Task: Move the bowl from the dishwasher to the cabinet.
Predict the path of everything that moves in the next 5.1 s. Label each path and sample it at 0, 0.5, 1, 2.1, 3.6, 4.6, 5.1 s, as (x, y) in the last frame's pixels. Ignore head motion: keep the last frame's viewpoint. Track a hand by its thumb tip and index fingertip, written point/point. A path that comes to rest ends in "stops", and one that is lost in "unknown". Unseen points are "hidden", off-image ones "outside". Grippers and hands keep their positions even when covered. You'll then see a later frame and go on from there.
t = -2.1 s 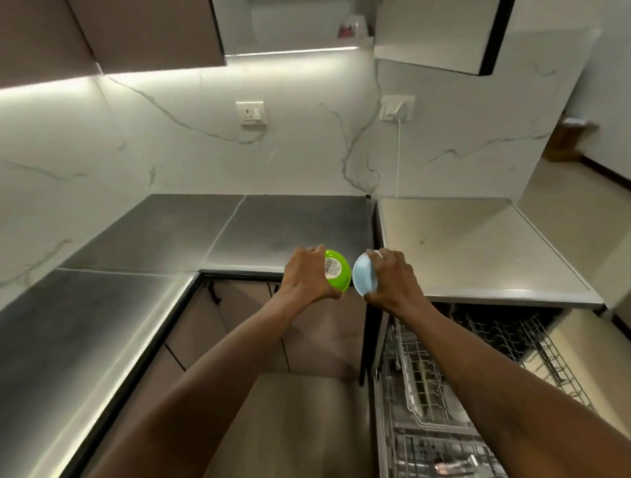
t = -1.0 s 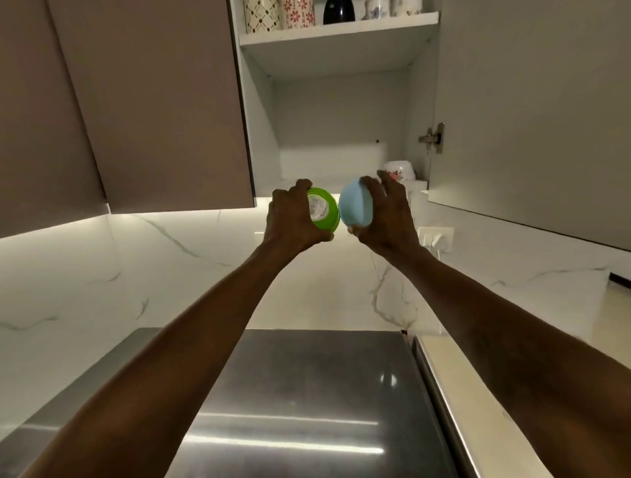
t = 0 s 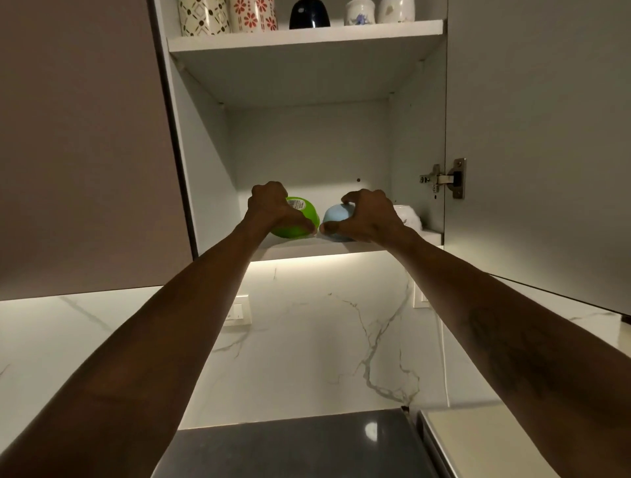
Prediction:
round green bowl: (295, 217) (299, 222) (306, 223) hidden (333, 216) hidden hidden
left hand: (315, 222)/(285, 197) (320, 225)/(292, 216) (327, 222)/(304, 222) (337, 211)/(335, 210) (300, 230)/(304, 233) outside/(378, 460) outside
right hand: (323, 228)/(345, 205) (320, 223)/(342, 220) (329, 204)/(343, 216) (348, 205)/(347, 218) (352, 263)/(351, 236) outside/(479, 477) outside

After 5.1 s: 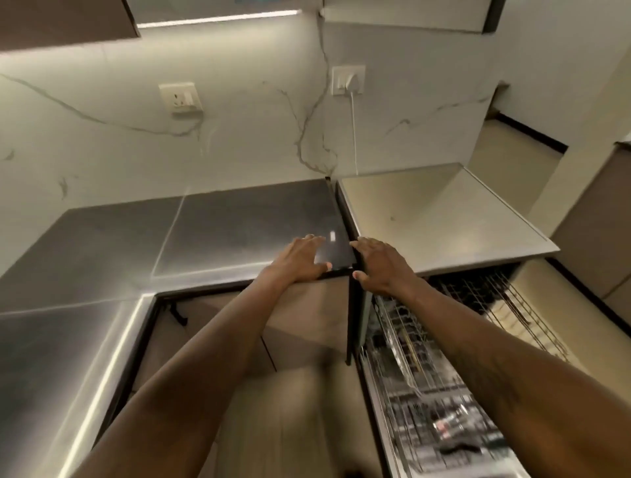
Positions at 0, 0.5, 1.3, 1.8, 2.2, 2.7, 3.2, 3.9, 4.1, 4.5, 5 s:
small square green bowl: hidden (479, 332) (479, 332) (479, 332) (485, 330) (477, 322) (434, 322) (315, 289) (275, 243) (206, 140) (144, 32)
small square cream bowl: hidden (493, 349) (493, 349) (493, 349) (496, 352) (511, 331) (478, 322) (355, 282) (314, 236) (242, 138) (188, 24)
left hand: (331, 266)/(321, 237) (428, 340)/(423, 326) (503, 331)/(494, 326) (488, 339)/(487, 324) (489, 335)/(489, 319) (481, 330)/(478, 310) (440, 341)/(436, 318) (305, 311)/(307, 278) (264, 265)/(267, 223) (202, 162)/(194, 111) (150, 62)/(135, 7)
right hand: (355, 274)/(355, 241) (436, 339)/(434, 312) (533, 357)/(514, 337) (501, 361)/(490, 337) (501, 363)/(493, 339) (515, 347)/(509, 320) (482, 339)/(477, 309) (351, 304)/(348, 256) (308, 261)/(309, 217) (234, 159)/(237, 112) (184, 47)/outside

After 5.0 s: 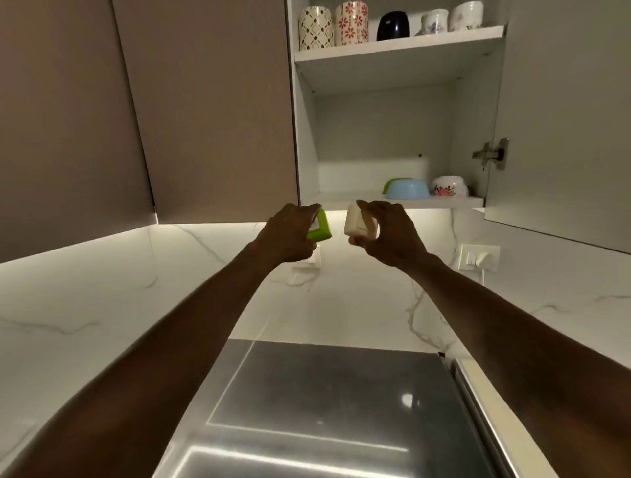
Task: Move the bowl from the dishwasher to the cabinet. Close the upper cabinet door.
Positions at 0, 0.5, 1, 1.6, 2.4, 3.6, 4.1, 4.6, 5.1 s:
small square green bowl: (317, 226) (328, 189) (325, 195) stops
small square cream bowl: (360, 223) (355, 190) (358, 192) stops
brown cabinet door with a taped drawing: (564, 116) (564, 116) (564, 116) (564, 116) (564, 116) (564, 116) (564, 116) outside outside
left hand: (314, 249)/(315, 206) (321, 203)/(326, 182) (321, 198)/(328, 188) (317, 203)/(326, 196) (323, 209)/(323, 183) (607, 287)/(563, 156) outside outside (466, 299)/(494, 134)
right hand: (352, 242)/(363, 202) (347, 205)/(357, 175) (349, 197)/(359, 182) (351, 195)/(356, 183) (364, 204)/(371, 184) (603, 222)/(616, 174) outside outside (456, 210)/(521, 138)

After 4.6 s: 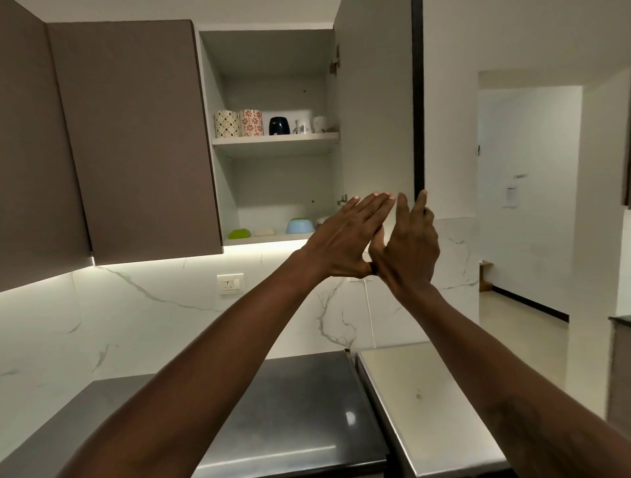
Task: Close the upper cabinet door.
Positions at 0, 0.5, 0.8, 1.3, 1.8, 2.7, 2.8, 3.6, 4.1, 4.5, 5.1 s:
brown cabinet door with a taped drawing: (380, 123) (305, 124) (278, 131) (273, 145) (274, 170) (270, 179) (269, 178) (283, 144) stops
left hand: (386, 267)/(387, 200) (291, 276)/(289, 209) (249, 273)/(244, 217) (222, 260)/(213, 219) (215, 253)/(209, 218) (216, 250)/(213, 218) (217, 250)/(214, 218) (181, 267)/(164, 231) (48, 305)/(5, 251) outside unknown
right hand: (381, 224)/(405, 198) (282, 238)/(300, 210) (235, 247)/(251, 217) (213, 245)/(226, 214) (209, 241)/(221, 215) (212, 239)/(225, 215) (213, 240)/(225, 215) (182, 251)/(192, 229) (59, 293)/(76, 254) outside outside

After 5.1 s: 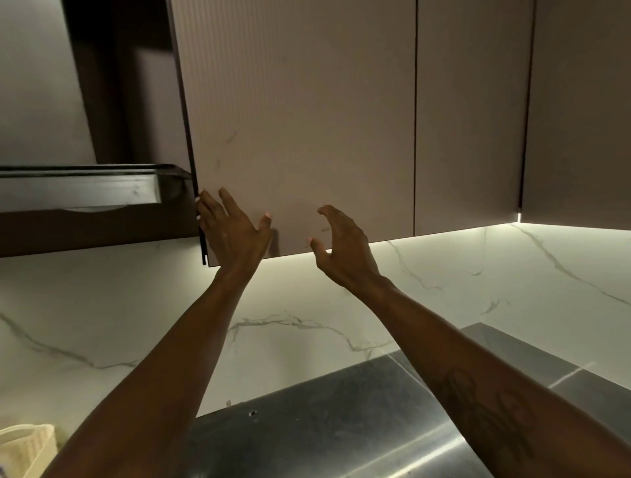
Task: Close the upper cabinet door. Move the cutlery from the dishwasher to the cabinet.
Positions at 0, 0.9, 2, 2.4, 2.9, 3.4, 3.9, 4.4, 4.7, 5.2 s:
plain brown cabinet door: (301, 123) (300, 119) (415, 49) (490, 44) (537, 80) (537, 89) (531, 109) (531, 109) (531, 109) hidden
left hand: (270, 216)/(222, 191) (237, 199)/(193, 187) (418, 206)/(416, 206) (590, 242)/(548, 204) outside outside outside outside outside unknown
right hand: (311, 239)/(320, 211) (251, 235)/(266, 207) (393, 283)/(437, 202) (614, 265)/(616, 243) outside outside outside outside outside unknown

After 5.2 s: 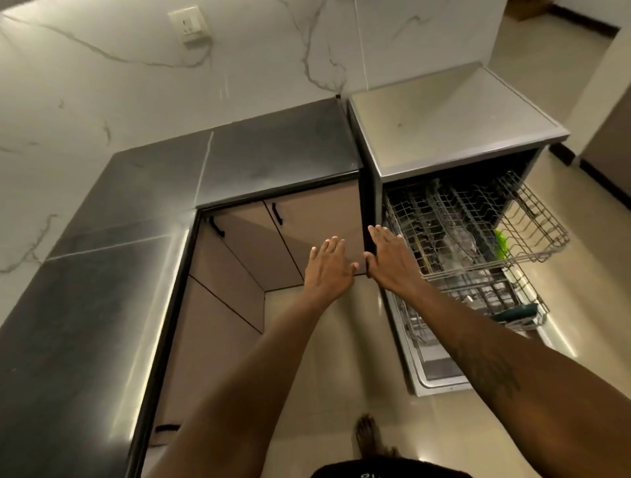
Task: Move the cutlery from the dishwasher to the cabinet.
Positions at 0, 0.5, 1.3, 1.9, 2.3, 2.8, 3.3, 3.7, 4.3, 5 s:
grey wire dishwasher rack: (463, 227) (463, 227) (463, 227) (465, 228) (458, 215) (451, 200) (443, 186) (441, 182) (445, 194) hidden
left hand: (358, 262)/(344, 238) (414, 249)/(402, 233) (486, 264)/(474, 246) (473, 283)/(468, 261) (461, 267)/(457, 244) (449, 243)/(448, 222) (443, 222)/(436, 206) (438, 214)/(432, 195) (447, 244)/(441, 226) (464, 312)/(458, 304)
right hand: (370, 253)/(376, 226) (435, 244)/(442, 224) (495, 265)/(490, 255) (491, 274)/(484, 258) (478, 258)/(474, 240) (465, 233)/(464, 217) (451, 222)/(452, 201) (444, 217)/(445, 191) (450, 227)/(446, 211) (476, 299)/(472, 296)

